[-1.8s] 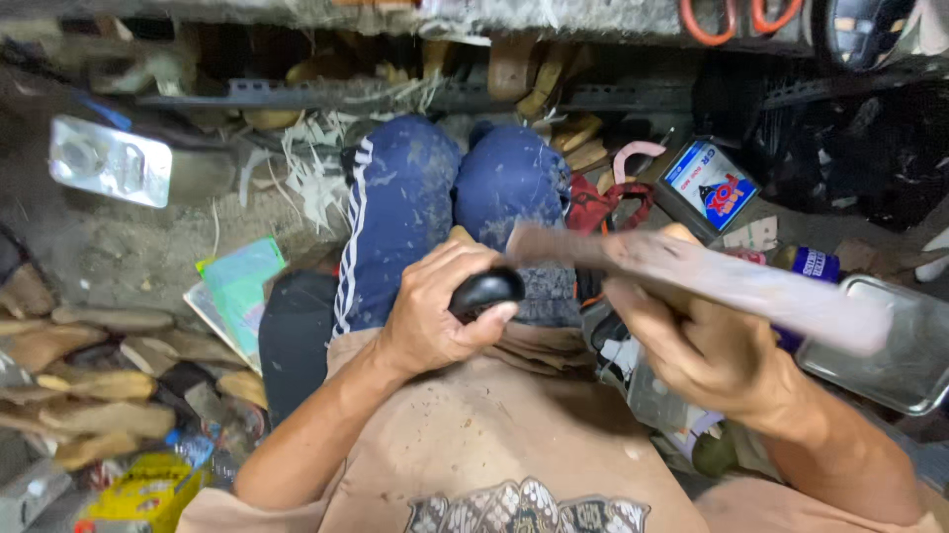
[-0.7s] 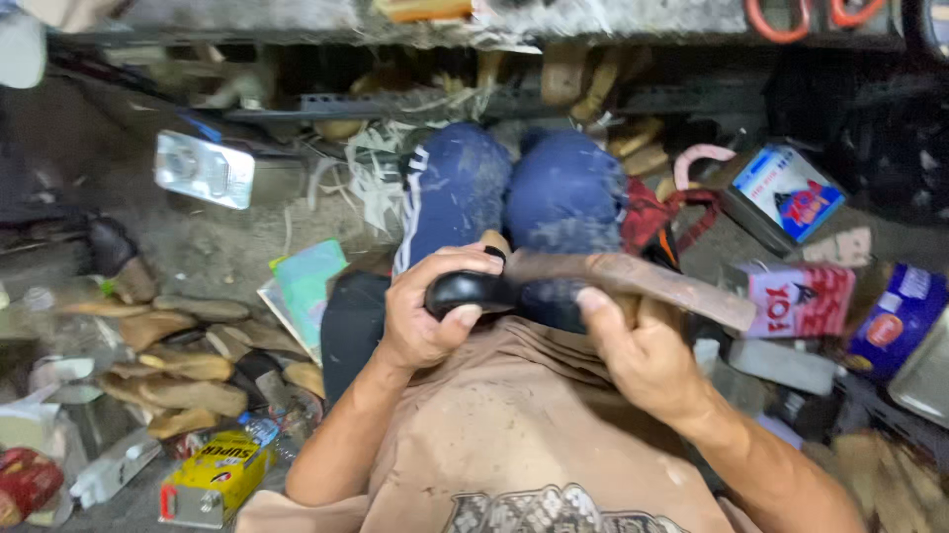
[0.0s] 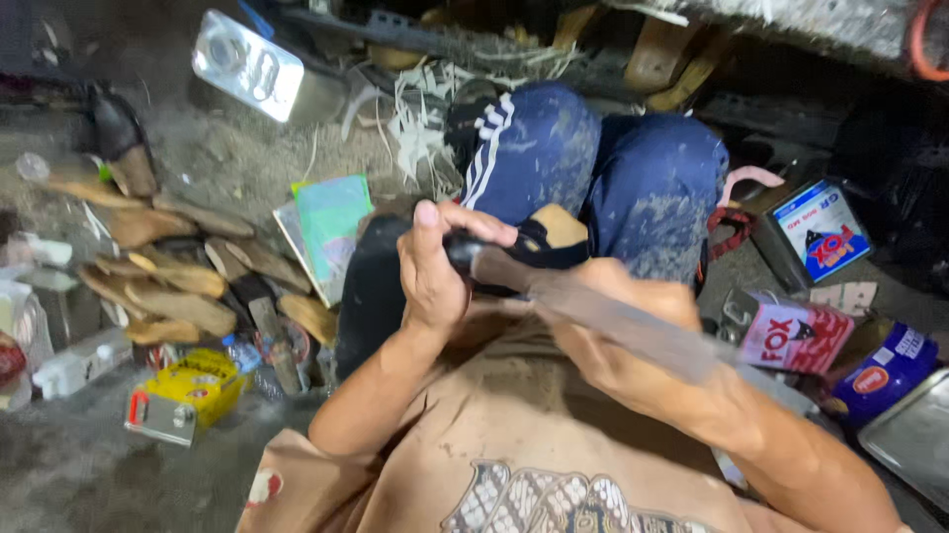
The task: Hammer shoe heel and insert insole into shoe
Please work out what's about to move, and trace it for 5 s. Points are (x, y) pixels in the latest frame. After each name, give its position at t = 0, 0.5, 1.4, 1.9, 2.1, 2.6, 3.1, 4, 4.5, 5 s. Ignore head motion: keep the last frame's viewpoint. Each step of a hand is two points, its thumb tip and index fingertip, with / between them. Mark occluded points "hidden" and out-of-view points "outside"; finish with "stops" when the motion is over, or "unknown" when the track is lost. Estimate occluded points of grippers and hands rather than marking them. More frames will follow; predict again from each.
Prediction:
black woven shoe on wooden last: (522, 249) (516, 254) (578, 238) (590, 234) (590, 236) (593, 234) (600, 229) (586, 337) (566, 256) (569, 251)
cobbler's hammer with wooden handle: (593, 311) (580, 319) (881, 325) (855, 344) (752, 317) (809, 314) (778, 279) outside (863, 5) (863, 5)
left hand: (423, 222)/(497, 251) (399, 208)/(469, 240) (515, 256)/(511, 205) (668, 279)/(659, 184) (654, 267)/(666, 181) (678, 270)/(669, 182) (680, 280)/(682, 179) (587, 398)/(543, 290) (593, 294)/(627, 214) (585, 291)/(642, 210)
right hand: (572, 315)/(567, 305) (554, 312)/(552, 303) (813, 306)/(779, 358) (785, 333)/(767, 345) (722, 306)/(715, 301) (757, 305)/(743, 280) (750, 280)/(732, 304) (854, 37)/outside outside outside

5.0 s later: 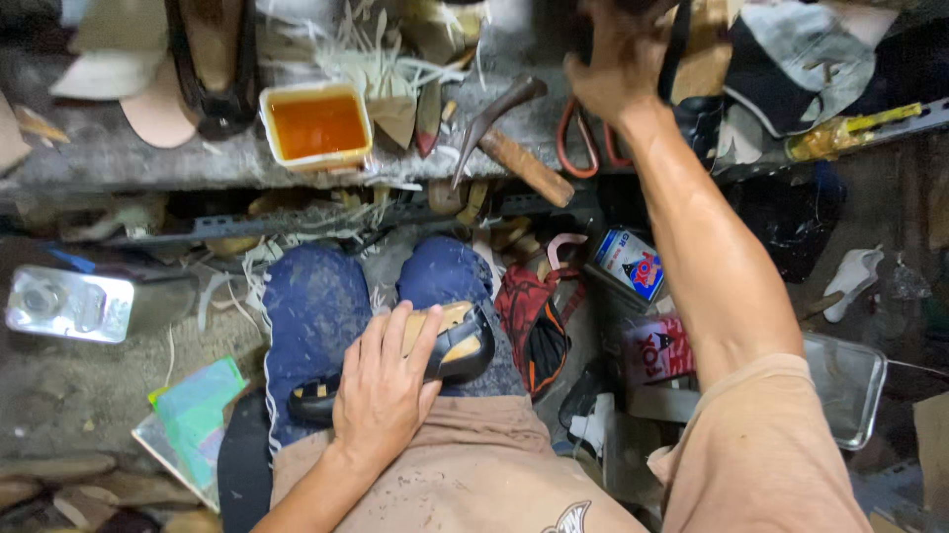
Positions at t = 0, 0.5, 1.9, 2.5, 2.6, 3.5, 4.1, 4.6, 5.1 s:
black woven shoe on wooden last: (400, 367) (399, 382) (411, 389) (403, 361) (408, 361) (450, 383) (364, 447) (322, 433) (347, 450)
cobbler's hammer with wooden handle: (507, 148) (507, 148) (507, 148) (568, 203) (575, 281) (643, 316) (557, 377) (630, 428) (498, 394)
dark metal pincers: hidden (560, 448) hidden hidden (613, 140) stops
left hand: (434, 393)/(438, 318) (427, 380)/(449, 353) (408, 429)/(371, 354) (467, 388)/(434, 315) (468, 382)/(444, 309) (469, 401)/(438, 334) (376, 488)/(346, 398) (260, 404)/(317, 361) (306, 437)/(350, 389)
right hand: (570, 63)/(592, 22) (539, 445)/(520, 438) (595, 109)/(627, 58) (541, 223)/(529, 204) (551, 299)/(557, 323) (616, 326)/(613, 365) (547, 387)/(533, 374) (676, 414)/(658, 360) (498, 389)/(503, 447)

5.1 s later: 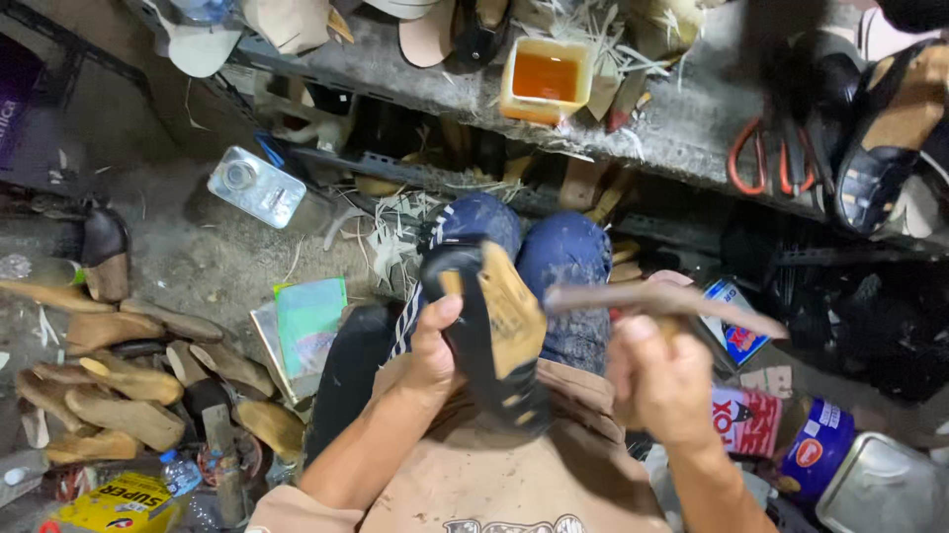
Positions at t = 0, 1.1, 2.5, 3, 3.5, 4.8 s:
black woven shoe on wooden last: (486, 333) (515, 293) (423, 265) (432, 263) (467, 286) (525, 269)
cobbler's hammer with wooden handle: (660, 311) (697, 226) hidden (773, 127) stops
left hand: (460, 308)/(500, 285) (485, 345)/(471, 300) (362, 261)/(464, 269) (347, 220)/(440, 189) (389, 232)/(487, 201) (573, 319)/(571, 246)
right hand: (636, 326)/(622, 382) (643, 232)/(642, 257) (449, 158)/(450, 152) (495, 293)/(500, 289) (498, 295)/(501, 292) (580, 302)/(590, 250)

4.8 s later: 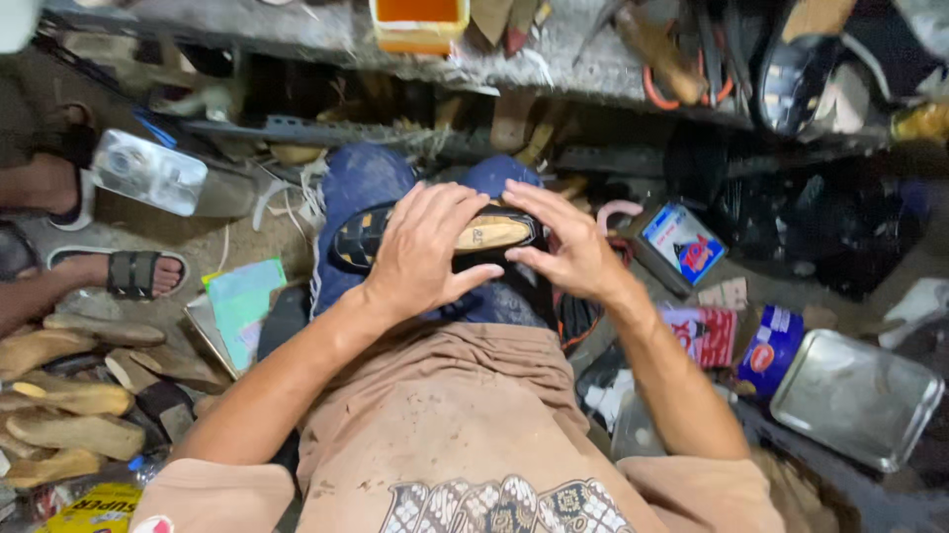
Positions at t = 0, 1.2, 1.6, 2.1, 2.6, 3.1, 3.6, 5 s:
black woven shoe on wooden last: (442, 237) (444, 216) (457, 195) (450, 194) (450, 192) (444, 199) (453, 192) (460, 193)
cobbler's hammer with wooden handle: (645, 37) (645, 37) (645, 37) (645, 37) (645, 37) (645, 37) hidden (618, 231)
left hand: (501, 282)/(488, 205) (498, 243)/(503, 204) (489, 218)/(495, 182) (460, 227)/(450, 172) (454, 225)/(454, 179) (477, 222)/(456, 187) (458, 208)/(457, 187) (470, 216)/(448, 184)
right hand: (505, 263)/(507, 206) (548, 234)/(558, 166) (543, 195)/(554, 139) (510, 197)/(515, 158) (507, 215)/(510, 166) (537, 187)/(535, 142) (634, 26)/(639, 35) (622, 253)/(628, 242)

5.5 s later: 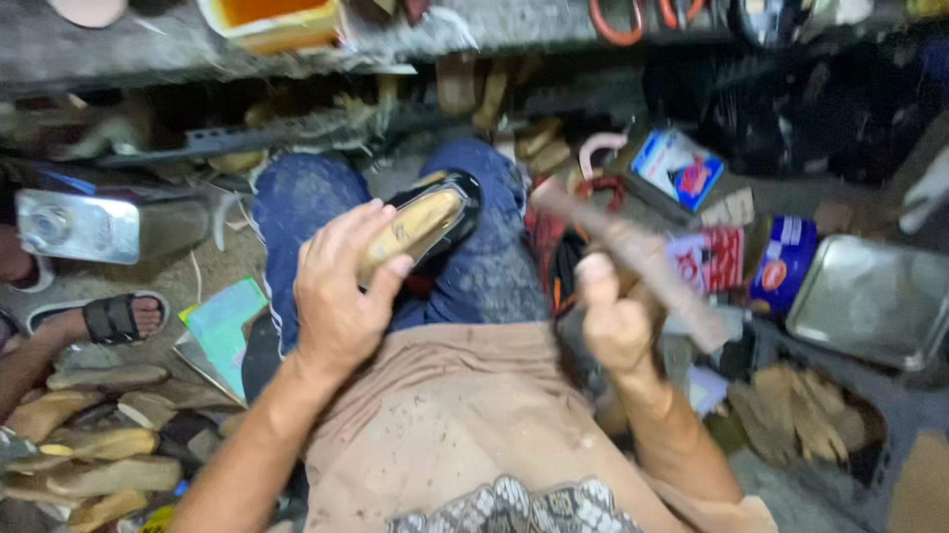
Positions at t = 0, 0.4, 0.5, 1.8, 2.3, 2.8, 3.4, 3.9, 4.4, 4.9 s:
black woven shoe on wooden last: (408, 234) (408, 246) (409, 246) (416, 306) (419, 314) (384, 306) (376, 287) (398, 328) (415, 352) (419, 349)
cobbler's hammer with wooden handle: (626, 264) (644, 209) (609, 203) (494, 198) (451, 213) outside (532, 68) stops
left hand: (411, 262)/(398, 220) (435, 278)/(414, 229) (433, 278)/(412, 230) (456, 338)/(375, 253) (459, 336)/(376, 252) (322, 300)/(415, 262) (299, 283)/(366, 238) (318, 307)/(402, 268) (325, 321)/(428, 285) (333, 320)/(435, 284)
right hand: (583, 266)/(581, 262) (635, 225)/(609, 222) (617, 219)/(589, 224) (538, 196)/(525, 224) (507, 196)/(500, 219) outside (492, 192)/(500, 156) (497, 184)/(502, 154) stops

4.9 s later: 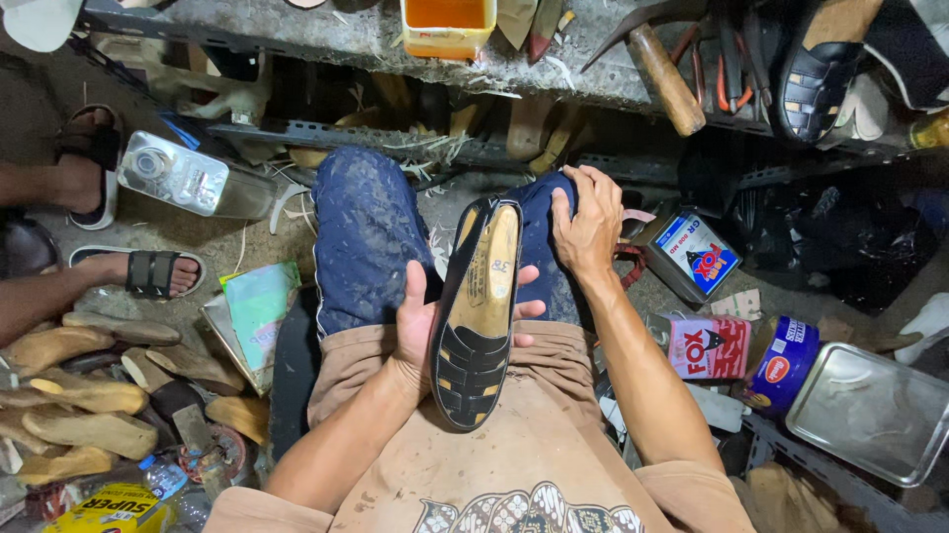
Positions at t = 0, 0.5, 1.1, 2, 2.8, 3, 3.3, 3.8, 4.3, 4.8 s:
black woven shoe on wooden last: (476, 312) (478, 315) (490, 342) (465, 261) (459, 265) (460, 266) (470, 246) (481, 267) (483, 251) (581, 216)
left hand: (408, 270)/(502, 258) (411, 271)/(511, 263) (423, 304)/(543, 312) (462, 243)/(485, 254) (447, 229)/(467, 246) (448, 231)/(469, 247) (434, 237)/(488, 231) (453, 262)/(501, 259) (453, 254)/(454, 229) (446, 240)/(451, 192)
right hand: (560, 198)/(566, 177) (559, 197)/(566, 176) (562, 201)/(569, 179) (563, 193)/(569, 173) (565, 191)/(569, 171) (566, 191)/(571, 172) (566, 196)/(571, 175) (565, 199)/(571, 177) (479, 326)/(514, 257) (581, 277)/(590, 231)

